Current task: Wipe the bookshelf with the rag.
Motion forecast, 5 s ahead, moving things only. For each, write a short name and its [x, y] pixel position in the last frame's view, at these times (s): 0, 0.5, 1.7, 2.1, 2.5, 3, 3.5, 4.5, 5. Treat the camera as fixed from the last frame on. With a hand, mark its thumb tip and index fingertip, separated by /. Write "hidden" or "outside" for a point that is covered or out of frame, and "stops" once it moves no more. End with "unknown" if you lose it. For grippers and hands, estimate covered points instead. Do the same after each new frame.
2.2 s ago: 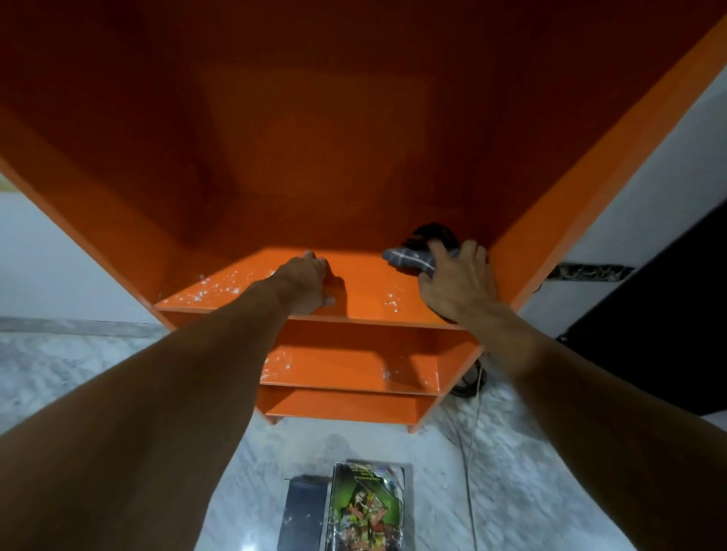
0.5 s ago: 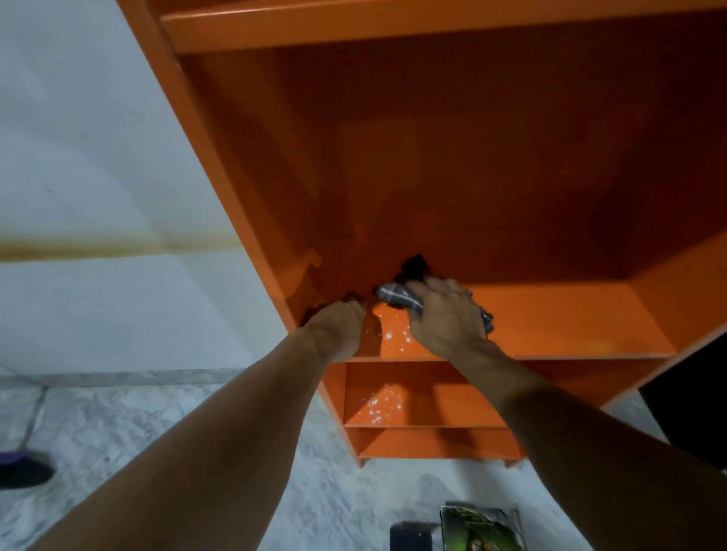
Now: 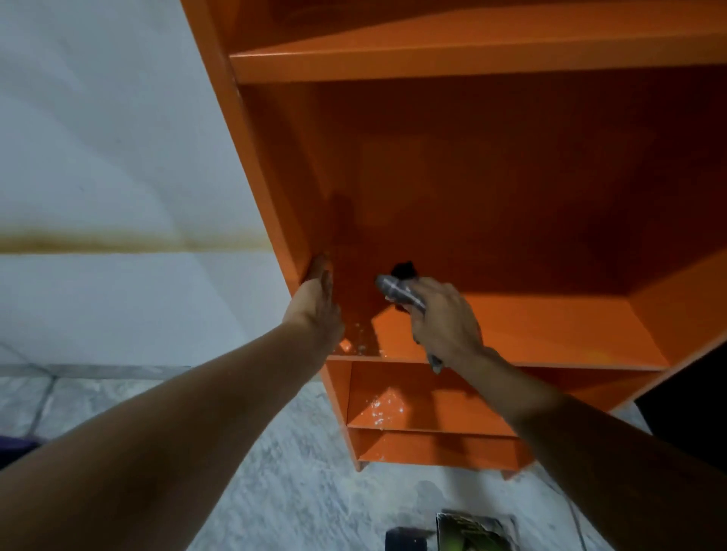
gray plaid rag: [404, 293] [353, 377] [378, 418] [359, 334] [422, 340] [591, 340] [594, 327] [634, 423] [574, 451]
left hand: [316, 343]/[341, 301] [306, 340]/[315, 310] [313, 339]/[318, 324] [316, 336]/[313, 332] [364, 368]/[375, 326] [517, 362]/[521, 320] [517, 354]/[524, 317] [598, 411]/[599, 385] [547, 448]/[546, 437]
right hand: [413, 307]/[404, 287] [384, 392]/[368, 387] [394, 420]/[357, 386] [336, 368]/[339, 328] [436, 370]/[426, 323] [612, 381]/[599, 329] [595, 348]/[621, 307] [632, 387]/[626, 395] [589, 420]/[574, 414]

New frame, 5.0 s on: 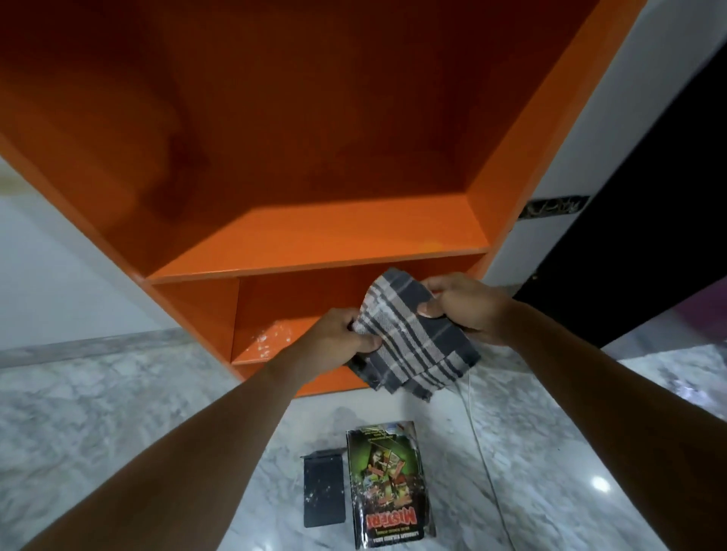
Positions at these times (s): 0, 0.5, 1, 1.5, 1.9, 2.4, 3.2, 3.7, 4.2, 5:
gray plaid rag: [407, 335] [395, 321] [389, 292] [386, 296] [394, 312] [403, 327] [397, 306] [377, 349] [358, 323] [339, 319]
left hand: [384, 337]/[386, 329] [378, 322]/[377, 318] [370, 293]/[370, 290] [362, 310]/[362, 300] [361, 312]/[362, 302] [362, 313]/[363, 311] [348, 322]/[343, 314] [341, 328]/[339, 315] [325, 327]/[323, 321] [294, 333]/[295, 327]
right hand: [419, 306]/[407, 303] [388, 319]/[391, 318] [399, 297]/[398, 297] [389, 304]/[394, 309] [403, 320]/[393, 308] [417, 336]/[405, 323] [403, 315]/[399, 311] [386, 360]/[373, 346] [359, 334]/[358, 317] [332, 333]/[336, 320]

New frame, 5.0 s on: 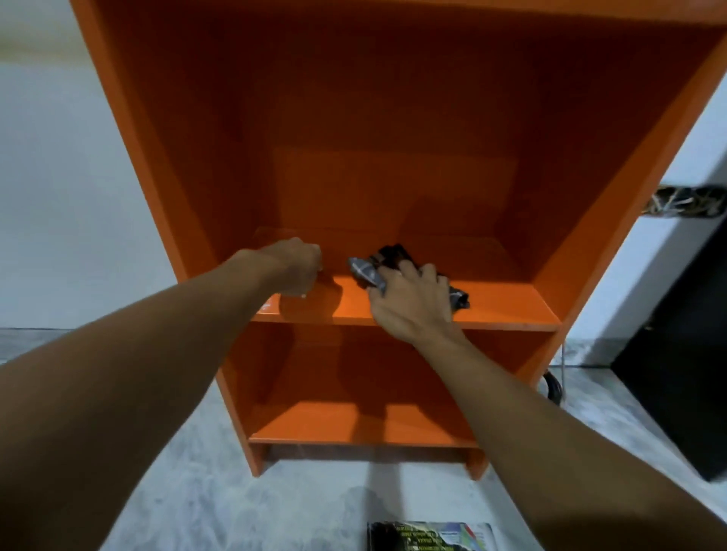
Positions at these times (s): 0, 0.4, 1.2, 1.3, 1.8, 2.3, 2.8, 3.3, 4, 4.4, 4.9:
gray plaid rag: [389, 270] [341, 255] [234, 296] [233, 309] [249, 279] [287, 295] [449, 301] [533, 307] [554, 384] [574, 390] [513, 387]
left hand: [314, 278]/[316, 278] [216, 302]/[234, 263] [200, 298]/[200, 266] [199, 293]/[200, 265] [196, 290]/[204, 260] [214, 311]/[225, 268] [375, 308]/[386, 275] [470, 316]/[462, 286] [469, 318]/[463, 287] [524, 324]/[520, 304] [473, 342]/[450, 346]
right hand: [375, 287]/[380, 278] [350, 266]/[337, 244] [242, 304]/[238, 309] [248, 315]/[235, 318] [246, 307]/[240, 276] [262, 331]/[263, 293] [429, 336]/[432, 303] [527, 339]/[536, 320] [564, 350]/[590, 351] [561, 342]/[551, 358] [566, 324]/[504, 353]

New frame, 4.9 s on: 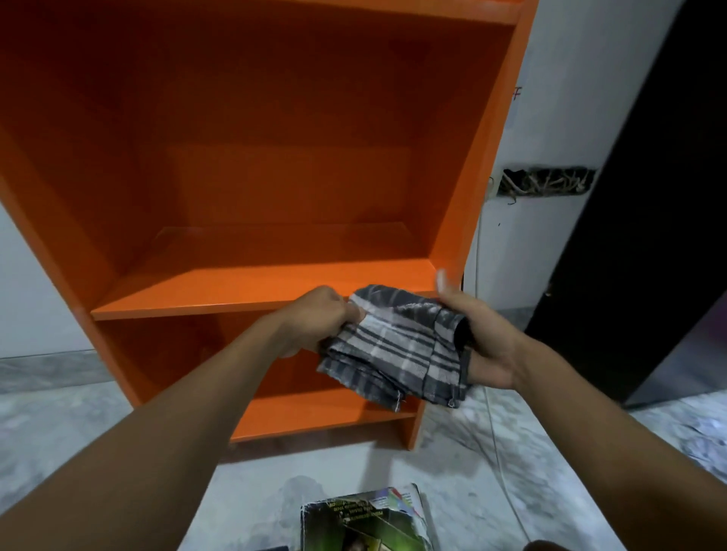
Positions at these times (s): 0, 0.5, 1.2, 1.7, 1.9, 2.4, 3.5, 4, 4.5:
gray plaid rag: [398, 347] [357, 421] [350, 382] [349, 375] [350, 370] [354, 358] [296, 411] [251, 436] [210, 413]
left hand: [367, 313]/[346, 319] [341, 382]/[341, 389] [329, 372]/[331, 370] [313, 383]/[324, 376] [310, 397]/[320, 387] [312, 401]/[320, 386] [260, 412]/[254, 404] [232, 417]/[237, 401] [161, 434]/[176, 392]
right hand: [425, 282]/[388, 318] [357, 427]/[371, 412] [369, 377]/[357, 371] [360, 386]/[363, 381] [351, 379]/[366, 374] [368, 366]/[366, 360] [317, 425]/[294, 406] [258, 462]/[248, 444] [217, 434]/[220, 419]

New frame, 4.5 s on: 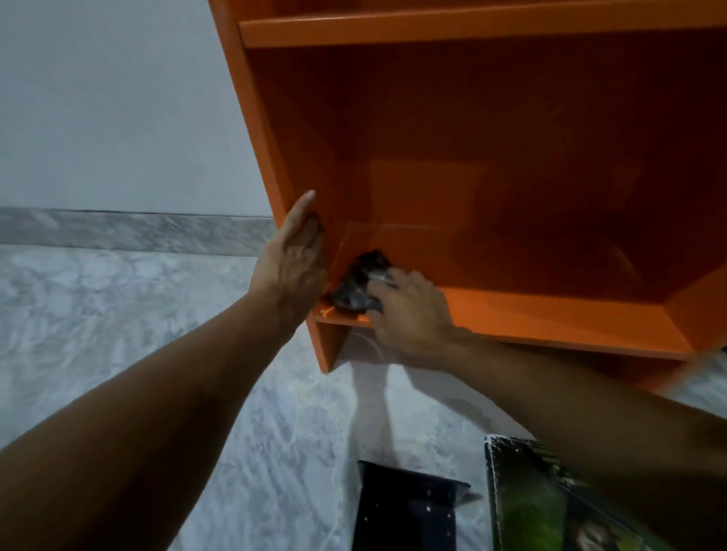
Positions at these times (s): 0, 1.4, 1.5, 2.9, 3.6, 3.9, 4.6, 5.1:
gray plaid rag: [363, 284] [364, 313] [371, 314] [657, 295] outside [628, 327] [672, 322] outside
left hand: [307, 293]/[326, 247] [300, 293]/[313, 244] [302, 305]/[314, 257] [571, 330]/[561, 312] [594, 366]/[583, 297] [587, 297]/[585, 301] [602, 297]/[605, 300] [656, 386]/[701, 397]
right hand: [370, 311]/[373, 295] [350, 350]/[328, 328] [368, 346]/[339, 334] [641, 301]/[635, 278] [711, 377]/[719, 371] [624, 306]/[615, 299] [710, 277]/[710, 288] outside

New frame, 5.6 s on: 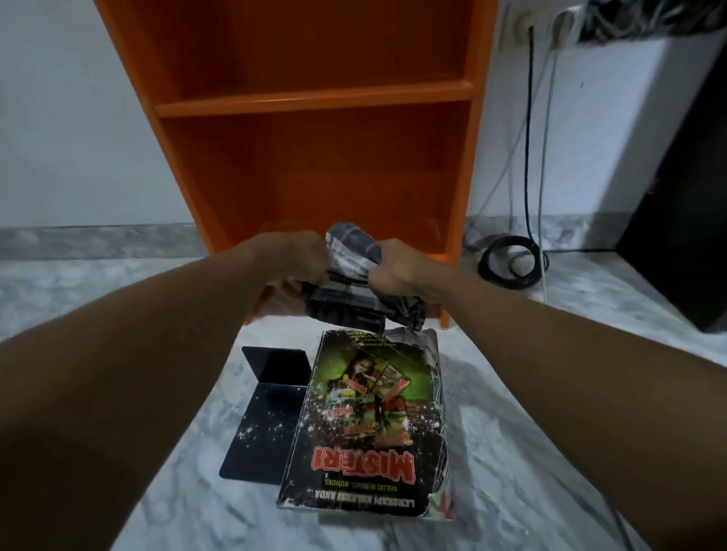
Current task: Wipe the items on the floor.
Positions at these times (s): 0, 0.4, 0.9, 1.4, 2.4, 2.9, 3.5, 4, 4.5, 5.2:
gray plaid rag: [358, 282] [366, 277] [373, 303] [398, 293] [322, 216] [328, 359] [307, 328] [358, 372] [371, 404] [297, 370]
green and black Misteri magazine: [368, 423] [368, 423] [381, 431] [384, 414] [355, 320] [333, 279] [334, 254] [327, 265] [317, 257] [299, 257]
left hand: [326, 281]/[327, 279] [336, 283]/[336, 292] [345, 350]/[325, 337] [353, 323]/[358, 326] [309, 215]/[324, 220] [288, 156]/[313, 190] [261, 127]/[311, 160] [260, 137]/[304, 172] [243, 125]/[290, 156] [224, 122]/[273, 154]
right hand: [378, 282]/[365, 274] [383, 276]/[370, 272] [367, 306]/[378, 289] [417, 303]/[403, 289] [336, 250]/[333, 213] [364, 372]/[317, 329] [314, 320]/[294, 301] [376, 366]/[337, 342] [379, 415]/[337, 394] [301, 386]/[272, 363]

